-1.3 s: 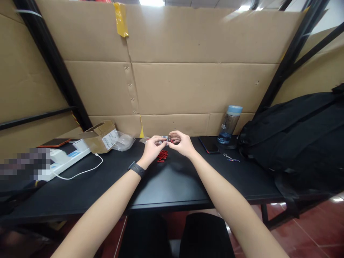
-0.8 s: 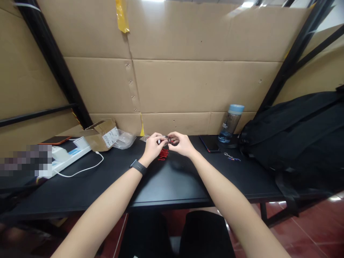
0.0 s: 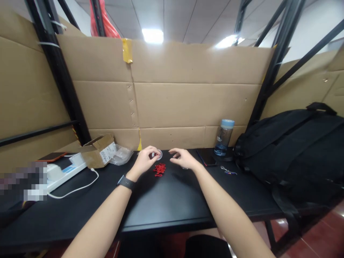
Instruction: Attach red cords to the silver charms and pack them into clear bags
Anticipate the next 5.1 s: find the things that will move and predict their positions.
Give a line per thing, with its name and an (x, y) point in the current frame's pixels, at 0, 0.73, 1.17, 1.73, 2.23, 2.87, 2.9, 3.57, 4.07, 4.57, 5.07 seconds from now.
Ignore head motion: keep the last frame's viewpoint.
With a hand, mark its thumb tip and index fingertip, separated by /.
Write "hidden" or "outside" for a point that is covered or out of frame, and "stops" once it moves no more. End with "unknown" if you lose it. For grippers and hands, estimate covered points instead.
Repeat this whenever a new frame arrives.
round silver charm: (158, 154) (168, 153) (173, 154) (184, 163) stops
small clear plastic bag: (143, 153) (143, 153) (143, 153) (143, 153) (147, 153) (147, 152) (147, 153) (146, 156) (149, 157) (154, 152) (154, 148)
left hand: (161, 156)/(161, 156) (167, 153)/(167, 153) (164, 155)/(164, 158) (162, 164)/(159, 166) (150, 159)/(149, 152) (148, 153)/(150, 152) (148, 152)/(150, 151) (148, 153)/(145, 152) (146, 150)/(148, 149) (152, 146)/(151, 145) (149, 141)/(148, 141)
right hand: (171, 162)/(170, 153) (163, 160)/(165, 150) (168, 160)/(169, 152) (184, 169)/(182, 161) (182, 158)/(177, 147) unknown

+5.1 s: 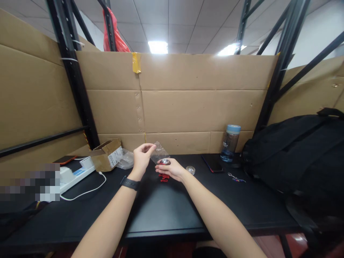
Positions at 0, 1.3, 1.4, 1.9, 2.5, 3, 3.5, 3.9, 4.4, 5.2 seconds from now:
round silver charm: (166, 162) (173, 161) (172, 161) (169, 160) (169, 161) (168, 162) (168, 162) (167, 162) (177, 162) (190, 163)
left hand: (155, 146)/(154, 146) (162, 156)/(164, 152) (170, 162)/(172, 156) (168, 162)/(169, 155) (162, 156)/(164, 151) (168, 163)/(170, 162) (167, 163)/(167, 165) (167, 164)/(169, 164) (167, 162)/(169, 161) (165, 168)/(164, 170)
right hand: (158, 168)/(159, 164) (175, 152)/(171, 155) (173, 151)/(170, 154) (171, 152)/(167, 155) (172, 153)/(169, 154) (169, 153)/(167, 155) (165, 154)/(166, 157) (166, 156)/(166, 158) (166, 158)/(165, 155) (191, 172)/(188, 162)

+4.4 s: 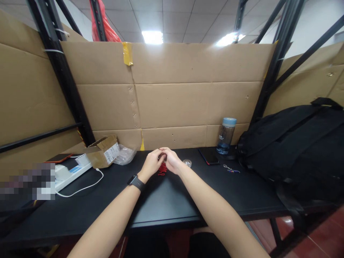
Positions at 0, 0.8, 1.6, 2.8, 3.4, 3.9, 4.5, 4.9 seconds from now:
round silver charm: (174, 156) (187, 156) hidden hidden hidden hidden hidden hidden
round silver charm: hidden hidden (157, 157) (166, 155) (186, 158) (187, 163) stops
left hand: (164, 156)/(166, 155) (162, 162)/(162, 164) (158, 148)/(160, 151) (166, 155)/(166, 155) (162, 164)/(161, 165) (153, 159)/(155, 158) (153, 164)/(155, 158) (154, 165)/(155, 159)
right hand: (162, 152)/(162, 150) (188, 165)/(185, 156) (159, 165)/(159, 152) (165, 161)/(164, 152) (186, 163)/(187, 160) (191, 161)/(185, 154) (193, 160)/(187, 155) (193, 160)/(187, 155)

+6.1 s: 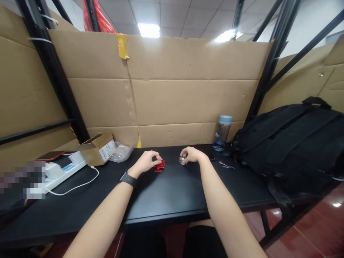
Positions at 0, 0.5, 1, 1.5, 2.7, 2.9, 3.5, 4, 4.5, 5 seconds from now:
round silver charm: (183, 158) (165, 151) (161, 150) (162, 149) (162, 153) (163, 156) (168, 157) (173, 156) stops
short red cord: (161, 161) (161, 153) (159, 150) (158, 150) (164, 152) (166, 153) (171, 153) stops
short red cord: hidden hidden hidden hidden hidden hidden hidden hidden (162, 163) (162, 156)
left hand: (162, 162)/(160, 163) (162, 155)/(162, 155) (161, 152)/(160, 150) (161, 149)/(162, 151) (158, 151)/(161, 151) (157, 154)/(164, 152) (156, 161)/(169, 155) (157, 159)/(161, 159) (162, 165)/(162, 166) (162, 156)/(161, 157)
right hand: (185, 165)/(181, 157) (164, 157)/(164, 146) (159, 157)/(161, 146) (159, 156)/(161, 145) (166, 154)/(165, 157) (168, 154)/(168, 157) (170, 151)/(170, 154) (176, 152)/(176, 153) (183, 165)/(182, 157) (184, 165)/(181, 157)

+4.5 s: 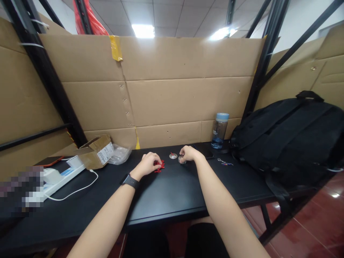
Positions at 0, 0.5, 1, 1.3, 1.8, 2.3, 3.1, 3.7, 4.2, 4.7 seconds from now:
round silver charm: (182, 159) (182, 158) (162, 150) (160, 151) (160, 153) hidden hidden (158, 156) (152, 155) (156, 150)
round silver charm: (173, 156) (173, 156) (173, 156) (173, 156) (173, 156) (173, 156) (173, 156) (173, 156) (173, 156) (164, 148)
short red cord: (161, 163) (160, 156) (159, 153) (157, 152) (158, 154) (160, 153) (163, 155) hidden hidden hidden
left hand: (161, 166)/(161, 166) (161, 157)/(160, 158) (161, 153)/(160, 152) (159, 152)/(159, 152) (158, 155)/(159, 154) (159, 154)/(159, 155) (163, 158)/(164, 158) (158, 155)/(159, 156) (151, 153)/(150, 154) (156, 150)/(155, 151)
right hand: (182, 164)/(181, 156) (183, 164)/(180, 156) (161, 157)/(161, 146) (159, 157)/(160, 148) (158, 158)/(162, 154) (162, 154)/(161, 157) (165, 155)/(165, 156) (173, 156)/(170, 153) (176, 155)/(173, 154) (166, 147)/(166, 146)

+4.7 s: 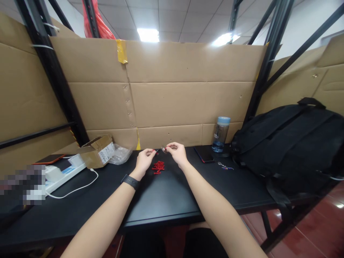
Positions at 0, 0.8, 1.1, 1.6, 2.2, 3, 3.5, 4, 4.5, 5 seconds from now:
round silver charm: (157, 151) (159, 154) (160, 153) (163, 156) (172, 155) (173, 153) (174, 153) (168, 154) stops
round silver charm: (164, 150) (161, 154) (161, 154) (164, 156) (172, 157) (173, 154) (174, 154) (168, 156) stops
small clear plastic bag: hidden hidden hidden hidden (126, 151) (132, 141) (160, 151) (156, 153) stops
left hand: (156, 151)/(155, 152) (157, 152)/(157, 153) (158, 152)/(157, 153) (159, 154)/(159, 154) (131, 151)/(128, 151) (131, 143)/(132, 143) (158, 159)/(161, 159) (161, 158)/(163, 160) (161, 157)/(163, 161) (160, 158)/(164, 162)
right hand: (167, 148)/(166, 148) (161, 151)/(161, 148) (162, 150)/(161, 148) (162, 153)/(165, 148) (171, 162)/(168, 153) (172, 160)/(170, 151) (173, 159)/(171, 151) (167, 161)/(164, 155) stops

